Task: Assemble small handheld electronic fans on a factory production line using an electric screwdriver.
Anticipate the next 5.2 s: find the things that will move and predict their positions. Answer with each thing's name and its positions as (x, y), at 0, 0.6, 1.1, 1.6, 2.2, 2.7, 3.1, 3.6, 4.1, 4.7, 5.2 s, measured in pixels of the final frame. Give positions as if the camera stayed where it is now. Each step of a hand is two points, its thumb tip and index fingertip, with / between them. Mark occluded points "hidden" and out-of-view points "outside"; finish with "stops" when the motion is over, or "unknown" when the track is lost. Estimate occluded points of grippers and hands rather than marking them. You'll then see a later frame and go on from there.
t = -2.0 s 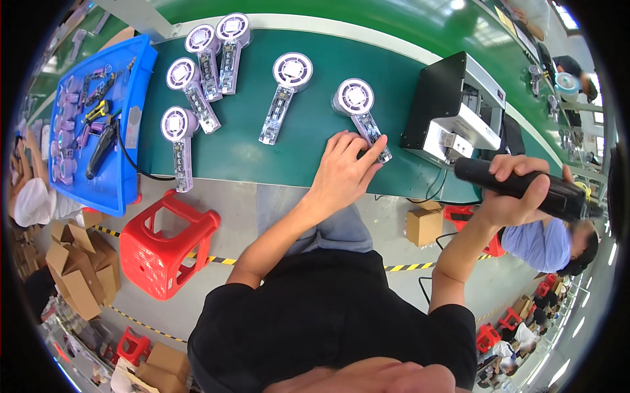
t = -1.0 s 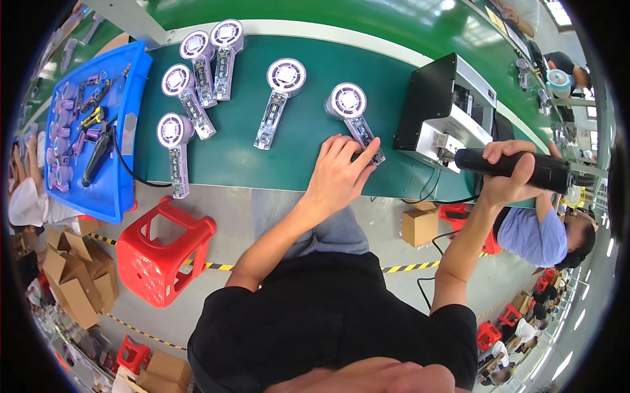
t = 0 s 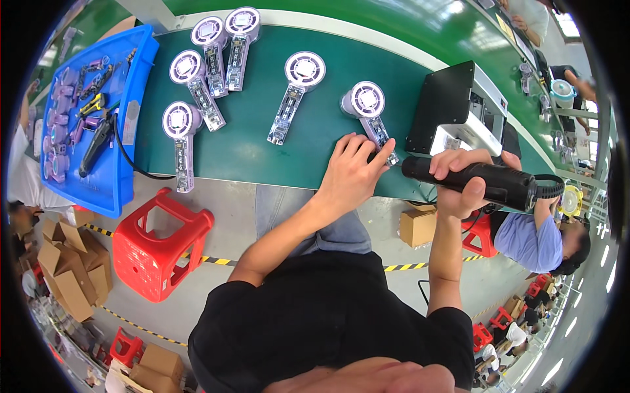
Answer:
black electric screwdriver: (470, 179) (452, 207) (464, 213) (515, 245) (533, 213) (531, 209) (532, 230) (538, 230) (526, 194) (510, 163) (477, 151)
lilac handheld fan: (373, 120) (369, 121) (371, 120) outside outside outside outside outside stops
lilac handheld fan: (294, 94) (294, 94) (294, 94) (294, 94) (297, 93) (309, 97) (309, 97) (323, 92) (374, 137) (384, 148) (382, 146)
left hand: (384, 167)/(394, 143) (376, 166)/(390, 144) (380, 161)/(392, 140) (370, 49)/(375, 18) (290, 117)/(276, 91) (335, 91)/(313, 65) (349, 19)/(322, 12) (322, 109)/(298, 72) (359, 167)/(362, 128) (378, 194)/(383, 150) (377, 195)/(386, 151)
right hand: (480, 188)/(508, 148) (419, 218)/(461, 183) (430, 218)/(483, 193) (504, 256)/(535, 230) (553, 219)/(569, 205) (551, 216)/(567, 191) (549, 240)/(563, 213) (557, 236)/(569, 218) (540, 185)/(558, 175) (532, 149)/(536, 132) (495, 152)/(515, 119)

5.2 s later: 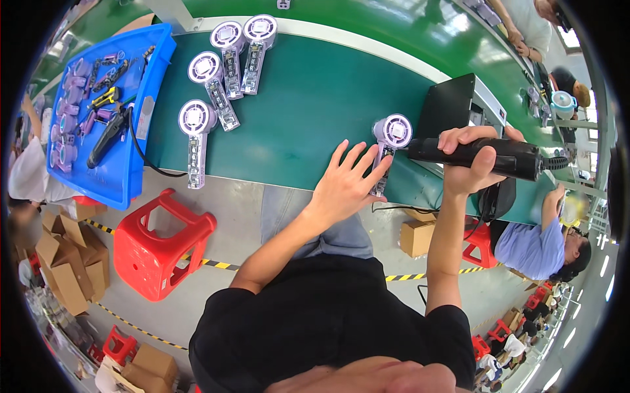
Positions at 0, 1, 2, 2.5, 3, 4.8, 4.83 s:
black electric screwdriver: (475, 155) (530, 188) (470, 142) (458, 144) (534, 168) (462, 149) (461, 147)
lilac handheld fan: (388, 151) (395, 144) (391, 141) stops
left hand: (381, 200)/(390, 157) (382, 189)/(394, 149) (374, 186)/(391, 154) unknown
right hand: (492, 155)/(511, 125) (544, 173)/(569, 167) (467, 126)/(462, 121) (458, 141)/(454, 125) (555, 161)/(545, 160) (465, 142)/(450, 137) (464, 141)/(449, 136)

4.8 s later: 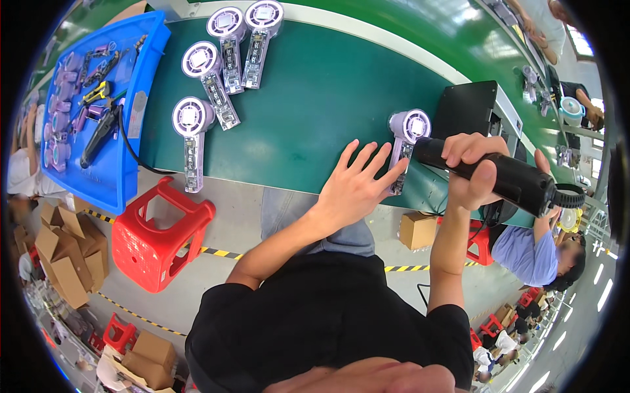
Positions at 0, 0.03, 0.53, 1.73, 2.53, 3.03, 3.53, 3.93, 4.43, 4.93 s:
black electric screwdriver: (483, 171) (483, 168) (488, 173) (490, 203) (484, 213) (486, 211) (484, 205) (546, 233) (535, 209) (523, 193)
lilac handheld fan: (406, 147) (405, 147) (407, 146) (399, 129) stops
left hand: (386, 190)/(408, 160) (386, 191)/(408, 160) (389, 189)/(408, 161) (385, 177)/(400, 167) (382, 182)/(401, 166) (382, 180)/(401, 166) (384, 181)/(402, 166) (391, 182)/(406, 166) (390, 181)/(403, 173) (390, 178)/(400, 170)
right hand: (489, 167)/(471, 154) (489, 166)/(470, 153) (500, 177)/(485, 155) (504, 211)/(485, 187) (498, 225)/(479, 197) (495, 226)/(478, 193) (493, 219)/(476, 189) (563, 265)/(557, 226) (554, 208)/(556, 195) (550, 208)/(524, 182)

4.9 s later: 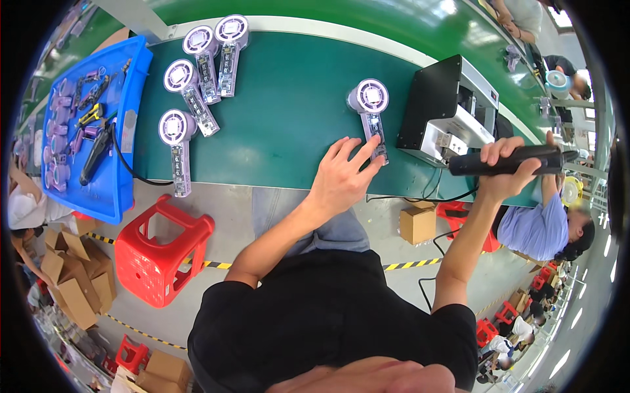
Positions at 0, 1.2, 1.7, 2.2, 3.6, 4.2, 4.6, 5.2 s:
black electric screwdriver: (507, 161) (460, 184) (499, 181) (521, 176) (466, 186) (457, 186) (464, 181) (473, 173)
lilac handheld fan: (371, 118) (372, 116) (372, 117) (379, 118) (373, 120) (365, 124) (356, 128) outside
left hand: (370, 168)/(378, 158) (368, 170)/(378, 160) (367, 170)/(379, 157) (370, 175)/(388, 150) (375, 172)/(389, 151) (376, 176)/(391, 151) (389, 162)/(397, 140) (365, 18)/(362, 2)
right hand: (538, 171)/(507, 151) (471, 204)/(476, 165) (524, 194)/(540, 165) (536, 163)/(559, 150) (480, 199)/(482, 166) (466, 198)/(452, 171) (484, 193)/(506, 159) (514, 188)/(496, 172)

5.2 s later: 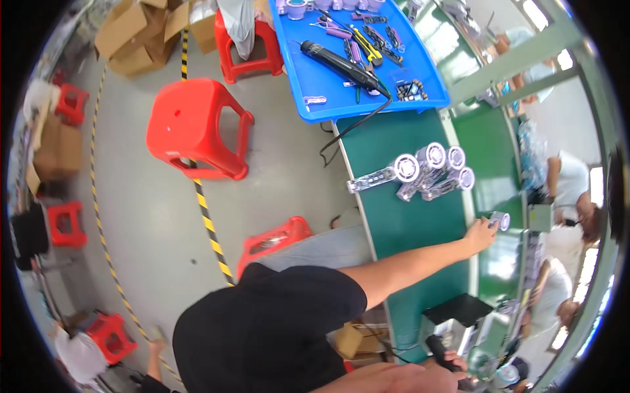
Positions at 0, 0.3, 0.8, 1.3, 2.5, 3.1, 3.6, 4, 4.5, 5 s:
black electric screwdriver: (445, 358) (436, 359) (424, 341) (429, 351) (446, 324) (439, 337) (451, 368) (470, 385) (472, 367) (467, 373)
lilac handheld fan: (495, 222) (511, 202) stops
lilac handheld fan: (450, 184) (450, 184) (450, 184) (450, 184) (450, 184) (462, 188) (445, 244) (435, 284) (431, 288) (431, 289)
lilac handheld fan: (387, 175) (387, 175) (387, 175) (387, 175) (402, 164) (409, 166) stops
left hand: (486, 245)/(496, 237) (475, 253)/(492, 225) (427, 230)/(436, 199) (432, 218)/(444, 191) (437, 213)/(445, 192) (443, 200)/(447, 187) (430, 264)/(434, 245) (415, 300)/(420, 285) (409, 303)/(418, 288) (408, 300)/(424, 295)
right hand: (456, 379)/(454, 367) (454, 384)/(452, 373) (446, 350)/(444, 347) (437, 345)/(447, 346) (441, 311)/(456, 320) (443, 322)/(459, 328) (465, 368)/(476, 373) (486, 384)/(495, 391) (482, 370)/(496, 381) (481, 370)/(490, 392)

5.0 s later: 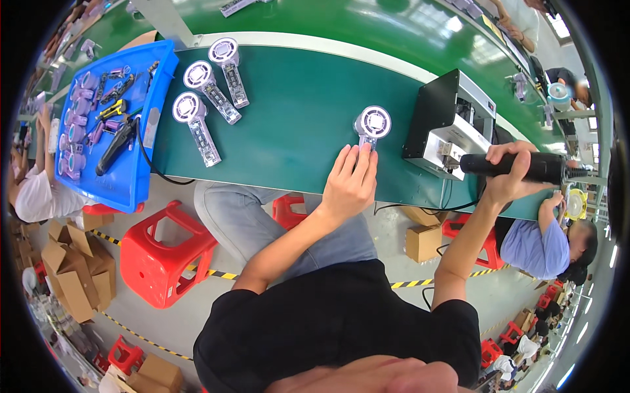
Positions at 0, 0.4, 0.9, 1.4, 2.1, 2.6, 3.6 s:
black electric screwdriver: (513, 166) (505, 166) (508, 169) (483, 165) (437, 133) (517, 165) (438, 126)
left hand: (368, 172)/(371, 153) (371, 172)/(372, 157) (363, 169)/(370, 157) (365, 168)/(371, 157) (365, 171)/(370, 159) (369, 177)/(375, 156) (372, 189)/(372, 156)
right hand: (522, 150)/(565, 158) (535, 169)/(530, 146) (525, 175)/(508, 155) (511, 167)/(482, 148) (441, 135)/(427, 121) (532, 158)/(511, 147) (442, 119)/(432, 112)

